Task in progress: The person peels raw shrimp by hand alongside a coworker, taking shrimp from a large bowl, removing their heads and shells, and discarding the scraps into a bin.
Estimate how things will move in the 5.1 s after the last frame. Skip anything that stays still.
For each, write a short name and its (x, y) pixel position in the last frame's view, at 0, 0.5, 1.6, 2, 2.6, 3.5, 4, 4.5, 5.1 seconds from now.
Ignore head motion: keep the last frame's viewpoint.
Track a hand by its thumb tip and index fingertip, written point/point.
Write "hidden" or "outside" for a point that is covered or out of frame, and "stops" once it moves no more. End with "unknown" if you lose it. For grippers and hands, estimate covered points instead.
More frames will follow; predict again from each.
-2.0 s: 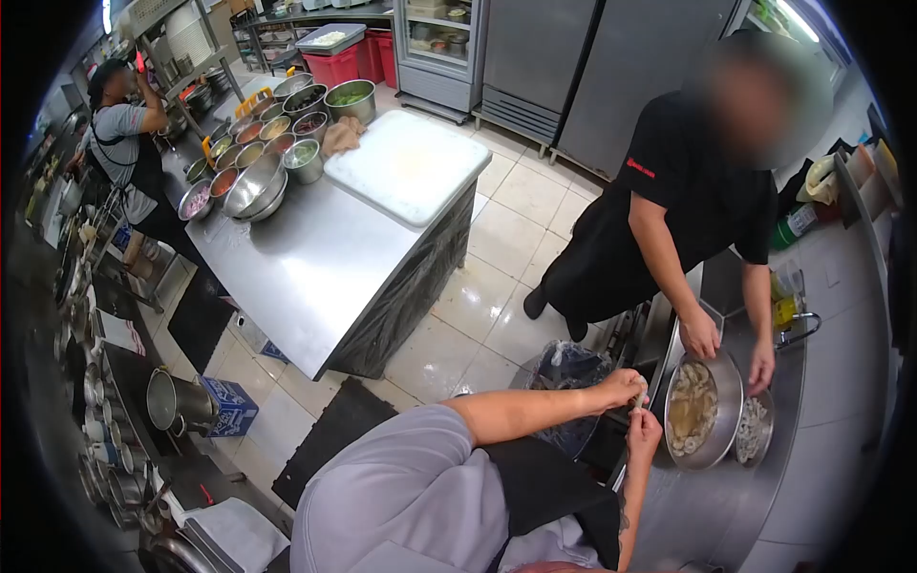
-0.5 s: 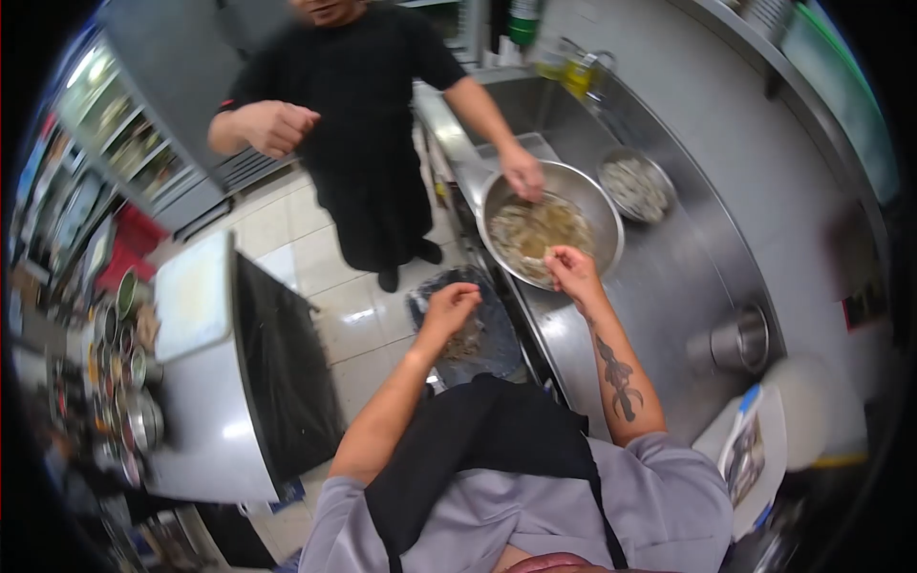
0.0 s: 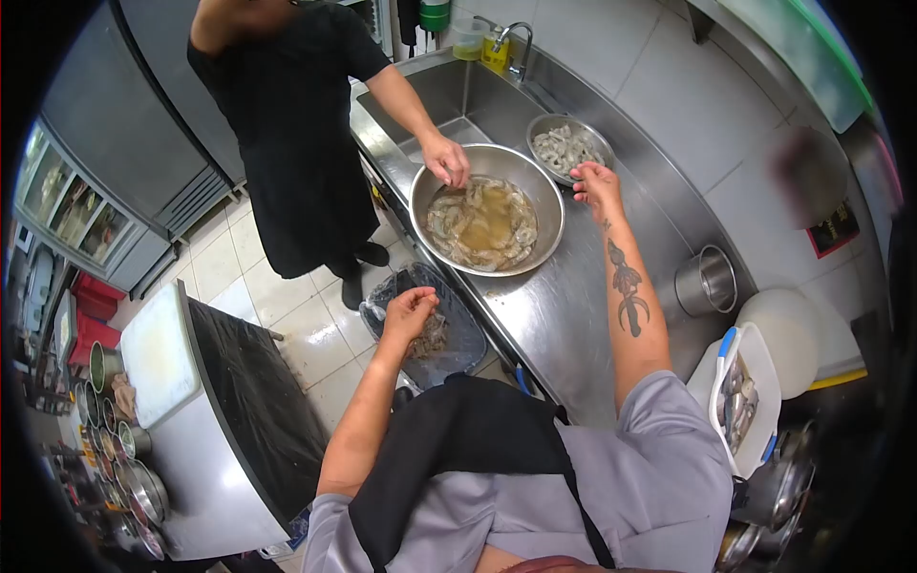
raw shrimp: hidden hidden (504, 199) (489, 210) (438, 278) (436, 289) (436, 288) (433, 285) (430, 282)
left hand: (433, 296)/(435, 291) (413, 303)/(414, 297) (413, 302)/(410, 295) (428, 303)/(421, 292) (441, 309)/(435, 289) (424, 310)/(423, 309) (422, 298)/(426, 294) (421, 299)/(423, 292) (417, 293)/(424, 290)
right hand: (581, 166)/(576, 165) (511, 252)/(506, 242) (496, 188)/(499, 188) (483, 215)/(486, 215) (446, 279)/(442, 276) (442, 290)/(440, 290) (440, 284)/(436, 286) (439, 283)/(433, 278) (439, 273)/(435, 276)

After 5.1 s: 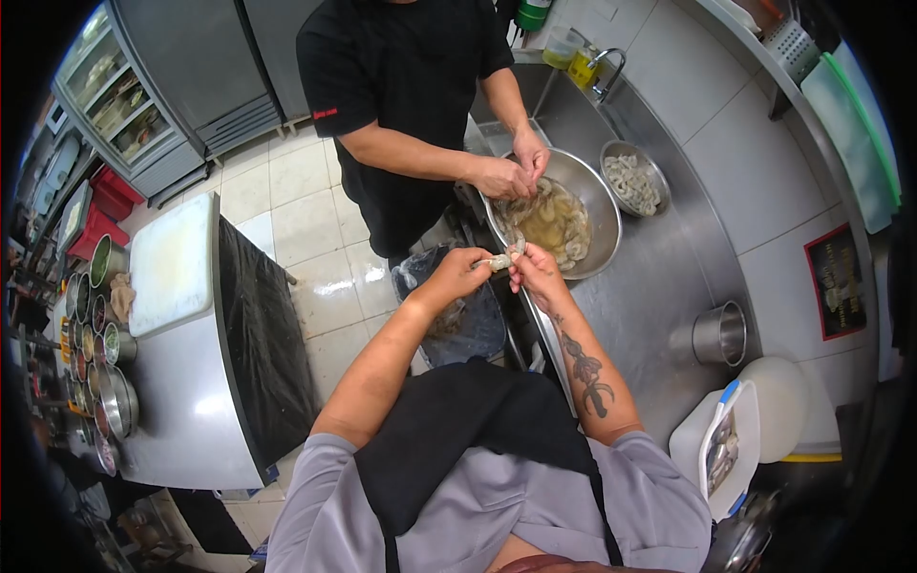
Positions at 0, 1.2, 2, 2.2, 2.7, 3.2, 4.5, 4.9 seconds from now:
raw shrimp: (503, 261) (492, 273) (490, 264) (489, 261) (487, 267) (490, 259) stops
right hand: (514, 254)/(508, 256) (493, 275)/(489, 276) (497, 264)/(492, 259) (496, 263)/(491, 257) (491, 270)/(486, 264) (499, 260)/(492, 254) (500, 260)/(493, 259) (493, 268)/(488, 278)

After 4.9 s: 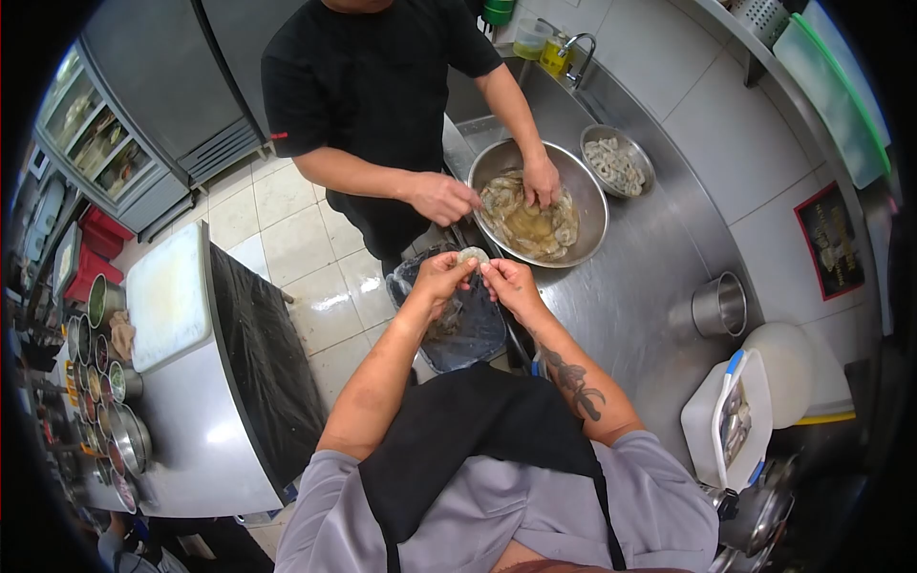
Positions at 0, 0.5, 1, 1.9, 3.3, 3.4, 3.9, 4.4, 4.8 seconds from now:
raw shrimp: (473, 255) (470, 255) (459, 255) (552, 219) hidden hidden hidden hidden hidden
raw shrimp: hidden hidden hidden hidden (540, 225) (518, 236) (483, 260) (480, 266) (486, 262)
left hand: (475, 260)/(475, 263) (463, 248)/(468, 250) (452, 243)/(457, 244) (480, 275)/(480, 275) (475, 271)/(470, 250) (483, 266)/(474, 240) (479, 266)/(480, 256) (473, 266)/(471, 263) (478, 269)/(480, 252)
right hand: (483, 265)/(480, 275) (478, 269)/(475, 282) (474, 276)/(473, 289) (569, 220)/(566, 220) (539, 227)/(538, 216) (520, 241)/(521, 229) (489, 266)/(485, 261) (487, 274)/(488, 268) (497, 266)/(498, 259)

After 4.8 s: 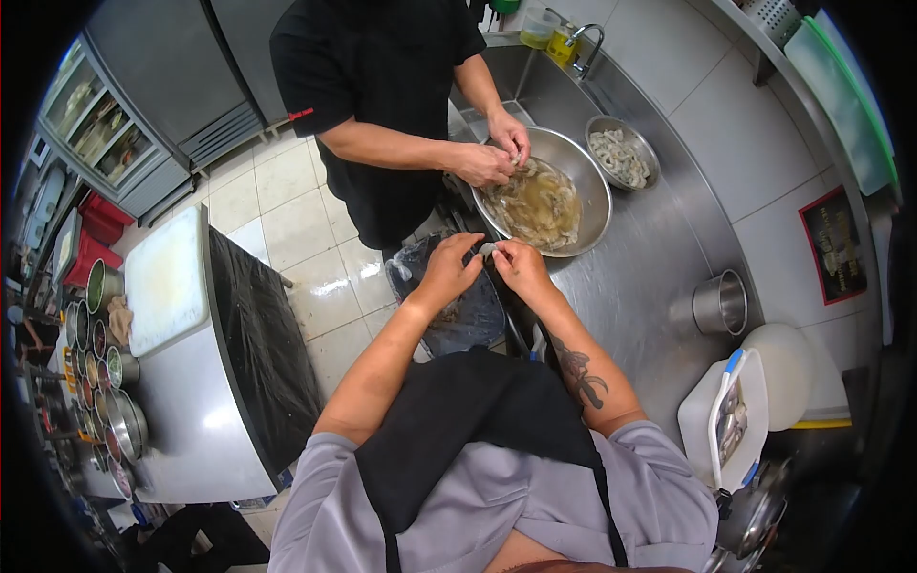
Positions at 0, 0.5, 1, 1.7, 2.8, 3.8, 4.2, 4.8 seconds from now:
raw shrimp: (487, 249) (480, 255) (482, 248) (479, 248) (457, 238) hidden hidden hidden
left hand: (478, 256)/(481, 238) (476, 256)/(478, 246) (479, 256)/(483, 249) (474, 243)/(477, 244) (462, 238)/(460, 237) (475, 268)/(474, 258) (461, 271)/(460, 264) (515, 237)/(504, 207)
right hand: (498, 253)/(499, 246) (486, 263)/(485, 257) (490, 250)/(488, 246) (483, 260)/(482, 262) (478, 275)/(481, 263) (550, 216)/(549, 213) (532, 220)/(538, 217) (557, 205)/(551, 211)

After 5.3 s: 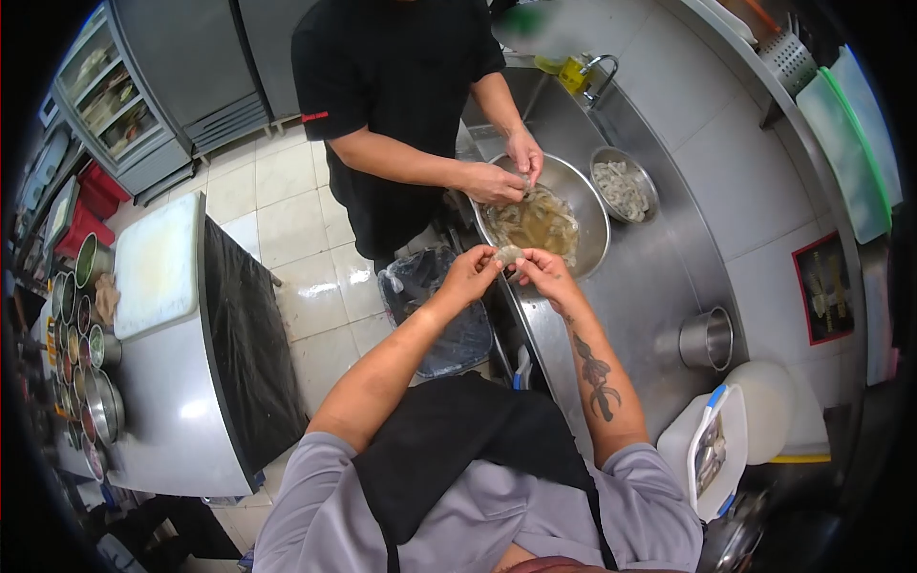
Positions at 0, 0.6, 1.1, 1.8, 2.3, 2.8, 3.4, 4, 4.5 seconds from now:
raw shrimp: (509, 255) (482, 260) (485, 259) (487, 271) (491, 268) (489, 275) (482, 264) (486, 270) (490, 266)
left hand: (500, 263)/(502, 257) (476, 264)/(482, 266) (462, 272)/(463, 272) (481, 277)/(482, 271) (486, 277)/(488, 269) (481, 281)/(487, 274) (481, 269)/(488, 263) stops
right hand: (518, 261)/(511, 262) (491, 267)/(494, 264) (495, 265)/(500, 264) (487, 276)/(483, 269) (490, 276)/(491, 275) (491, 285)/(490, 283) (492, 270)/(491, 262) (497, 276)/(497, 269) (502, 269)/(500, 262)

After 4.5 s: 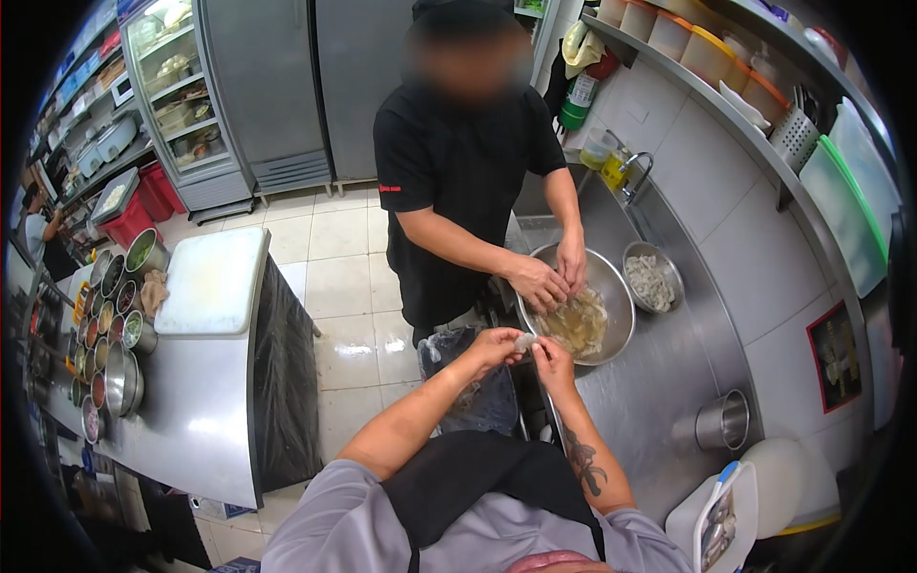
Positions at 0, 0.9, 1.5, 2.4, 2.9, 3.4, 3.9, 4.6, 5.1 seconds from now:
raw shrimp: (526, 341) (520, 338) (525, 345) (517, 340) (517, 340) (608, 318) hidden hidden hidden
left hand: (521, 343)/(528, 339) (525, 340)/(522, 344) (525, 343)/(525, 347) (515, 333)/(518, 336) (515, 349)/(512, 346) (520, 349)/(518, 351) (519, 348)/(514, 330) (512, 335)/(498, 316) (510, 333)/(501, 316)
right hand: (536, 345)/(535, 338) (530, 353)/(526, 355) (532, 355)/(527, 362) (525, 358)/(522, 367) (516, 361)/(519, 344) (618, 323)/(616, 324) (628, 317)/(645, 304) (717, 367)/(733, 341) (716, 372)/(730, 347)

